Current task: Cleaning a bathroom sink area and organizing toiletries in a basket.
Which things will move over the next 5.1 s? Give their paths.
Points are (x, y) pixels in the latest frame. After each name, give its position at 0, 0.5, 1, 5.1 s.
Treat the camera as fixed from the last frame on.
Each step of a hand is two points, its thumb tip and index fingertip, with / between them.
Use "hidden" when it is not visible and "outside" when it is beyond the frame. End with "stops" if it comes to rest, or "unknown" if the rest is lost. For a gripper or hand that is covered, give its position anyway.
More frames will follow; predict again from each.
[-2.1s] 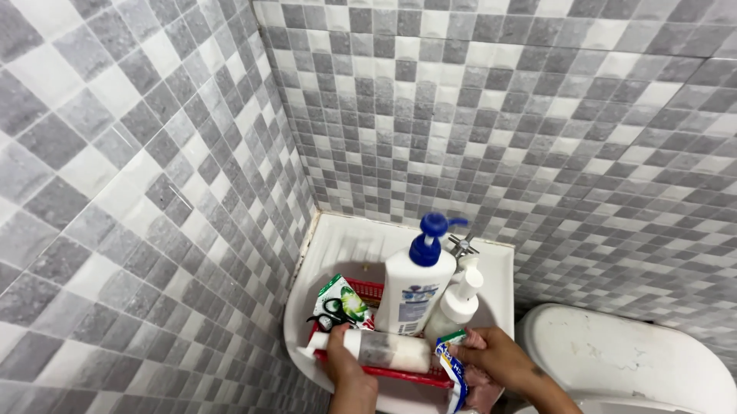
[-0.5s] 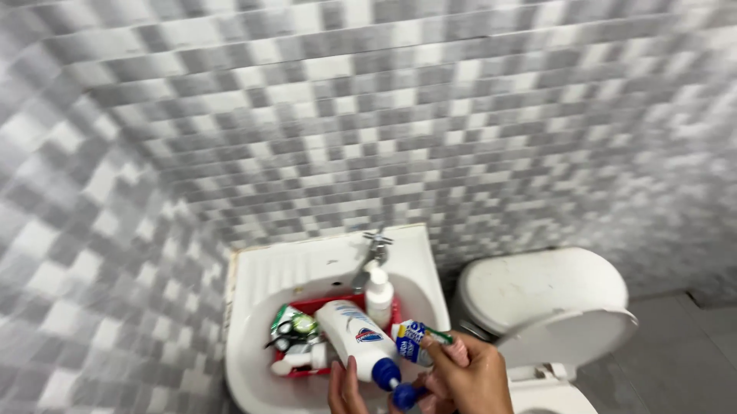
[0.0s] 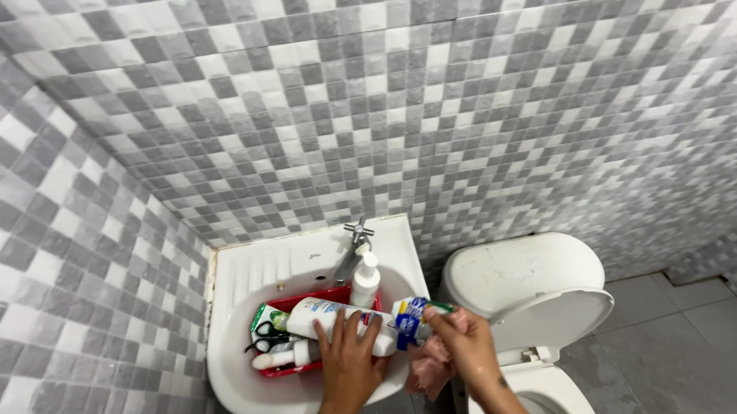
large white bottle with blue pump: (342, 324) (315, 312) (315, 280) hidden
blue, white and green detergent sachet: (415, 317) (420, 281) (408, 299) (396, 337)
pink cloth: (432, 362) (435, 329) (426, 342) (402, 351)
left hand: (380, 363)/(375, 315) (326, 327)/(303, 301) (320, 288)/(295, 255) (383, 336)/(384, 344)
right hand: (430, 313)/(427, 322) (442, 279)/(439, 290) (419, 294)/(417, 304) (398, 325)/(398, 328)

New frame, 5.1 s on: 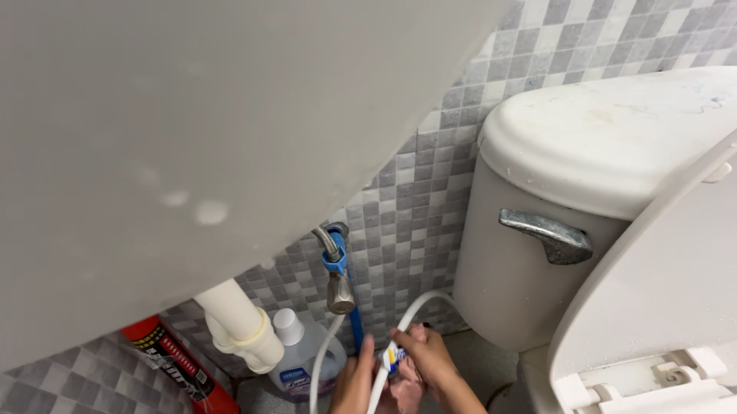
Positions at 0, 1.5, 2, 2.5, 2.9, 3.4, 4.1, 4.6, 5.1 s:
pink cloth: (405, 385) hidden hidden hidden hidden hidden hidden outside outside
left hand: (371, 363)/(374, 382) outside unknown

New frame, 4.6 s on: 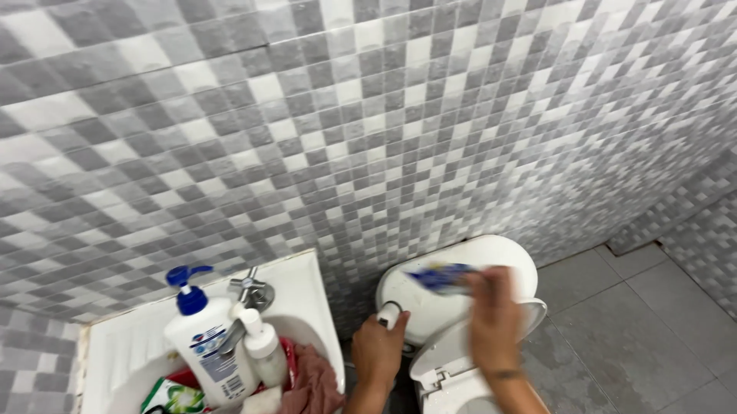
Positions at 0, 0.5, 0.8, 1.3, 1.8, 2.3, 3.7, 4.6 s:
blue, white and green detergent sachet: (443, 278) (552, 310) (553, 307) (571, 316) (559, 312) (535, 309) (520, 315) (539, 307)
white bidet sprayer with hose: (388, 316) (396, 322) (416, 313) (441, 280) (406, 299) (432, 271) (436, 269) (409, 298)
left hand: (410, 315)/(391, 325) (415, 319)/(396, 331) (430, 311)/(411, 322) (460, 290)/(437, 296) (424, 307)/(404, 312) (442, 277)/(424, 279) (442, 276)/(440, 281) (421, 316)/(412, 314)
right hand: (474, 277)/(476, 279) (589, 309)/(593, 311) (589, 305)/(593, 307) (611, 318)/(615, 320) (594, 309)/(600, 310) (566, 305)/(568, 304) (549, 309)/(551, 309) (572, 301)/(575, 301)

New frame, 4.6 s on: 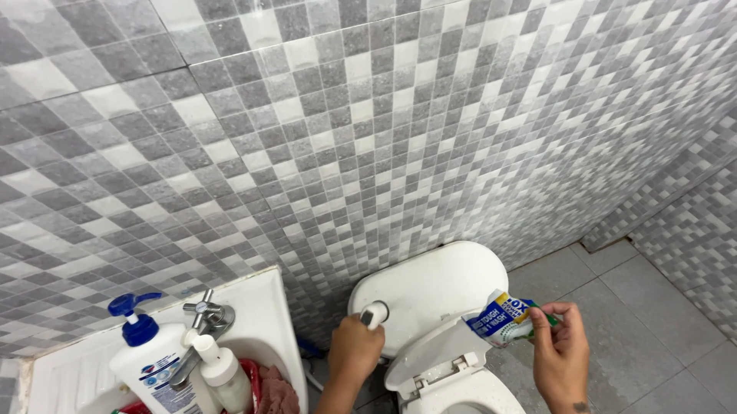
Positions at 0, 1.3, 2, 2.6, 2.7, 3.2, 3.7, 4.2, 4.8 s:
blue, white and green detergent sachet: (503, 320) (441, 316) (451, 294) (498, 252) (503, 247) (443, 247) (425, 271) (434, 270) (448, 256)
white bidet sprayer with hose: (373, 315) hidden (368, 299) (351, 317) (350, 317) (347, 312) (336, 315) (353, 309) (349, 311)
left hand: (384, 334)/(377, 332) (457, 354)/(450, 337) (390, 307)/(378, 284) (371, 316)/(360, 302) (372, 317)/(361, 304) (368, 313)/(358, 300) (359, 313)/(347, 300) (373, 305)/(362, 294) (372, 307)/(362, 297)
right hand: (535, 313)/(539, 312) (459, 284)/(453, 275) (443, 308)/(452, 312) (499, 277)/(500, 244) (502, 273)/(503, 233) (440, 275)/(436, 239) (431, 285)/(423, 258) (422, 284)/(420, 263) (445, 263)/(452, 253)

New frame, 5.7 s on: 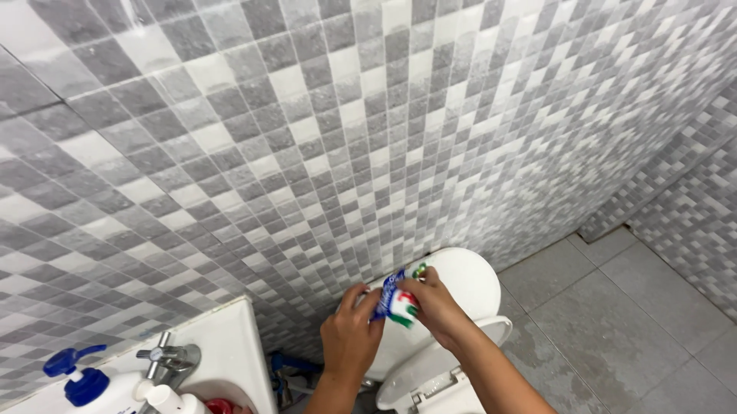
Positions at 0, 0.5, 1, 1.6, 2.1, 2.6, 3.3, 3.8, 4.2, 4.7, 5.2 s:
blue, white and green detergent sachet: (396, 299) (377, 280) (373, 274) (444, 237) (451, 244) (451, 253) (440, 261) (386, 256) (414, 248) (438, 241) (435, 248)
white bidet sprayer with hose: (345, 333) (352, 328) (346, 281) (394, 265) hidden hidden (418, 263) (368, 289) (404, 283) hidden hidden
left hand: (379, 314)/(378, 288) (369, 299)/(367, 294) (365, 282)/(360, 266) (416, 262)/(409, 258) (427, 253)/(426, 249) (428, 257)/(430, 256) (450, 281)/(432, 237) (382, 254)/(383, 267) (421, 249)/(418, 256) (445, 241)/(440, 240) (427, 249)/(423, 238)
right hand: (402, 278)/(406, 275) (378, 294)/(381, 282) (375, 299)/(374, 247) (439, 242)/(437, 239) (447, 252)/(446, 238) (456, 250)/(450, 240) (452, 259)/(445, 246) (412, 265)/(423, 253) (429, 259)/(424, 253) (444, 247)/(432, 250) (431, 249)/(431, 250)

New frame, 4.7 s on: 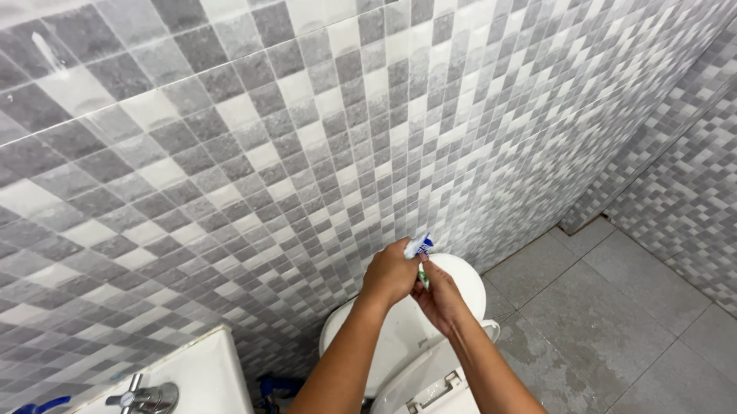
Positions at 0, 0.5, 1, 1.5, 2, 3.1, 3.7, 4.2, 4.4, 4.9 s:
blue, white and green detergent sachet: (419, 253) (416, 260) (420, 255) (409, 254) (413, 269) (427, 275) (509, 293) (422, 381) outside (386, 343)
white bidet sprayer with hose: hidden hidden hidden hidden hidden hidden hidden (351, 321) (350, 305) (344, 330)
left hand: (423, 254)/(420, 252) (408, 263)/(404, 252) (414, 266)/(412, 264) (405, 266)/(397, 251) (400, 268)/(401, 258) (407, 282)/(415, 264) (354, 310)/(330, 309) (361, 293)/(345, 302) (369, 308)/(342, 292) (358, 344)/(356, 342)
right hand: (426, 258)/(415, 262) (413, 261)/(414, 262) (423, 271)/(417, 269) (411, 264)/(400, 272) (416, 276)/(404, 283) (434, 254)/(427, 260) (490, 258)/(490, 266) (376, 352)/(381, 330) (332, 394)/(351, 391) (402, 323)/(391, 310)

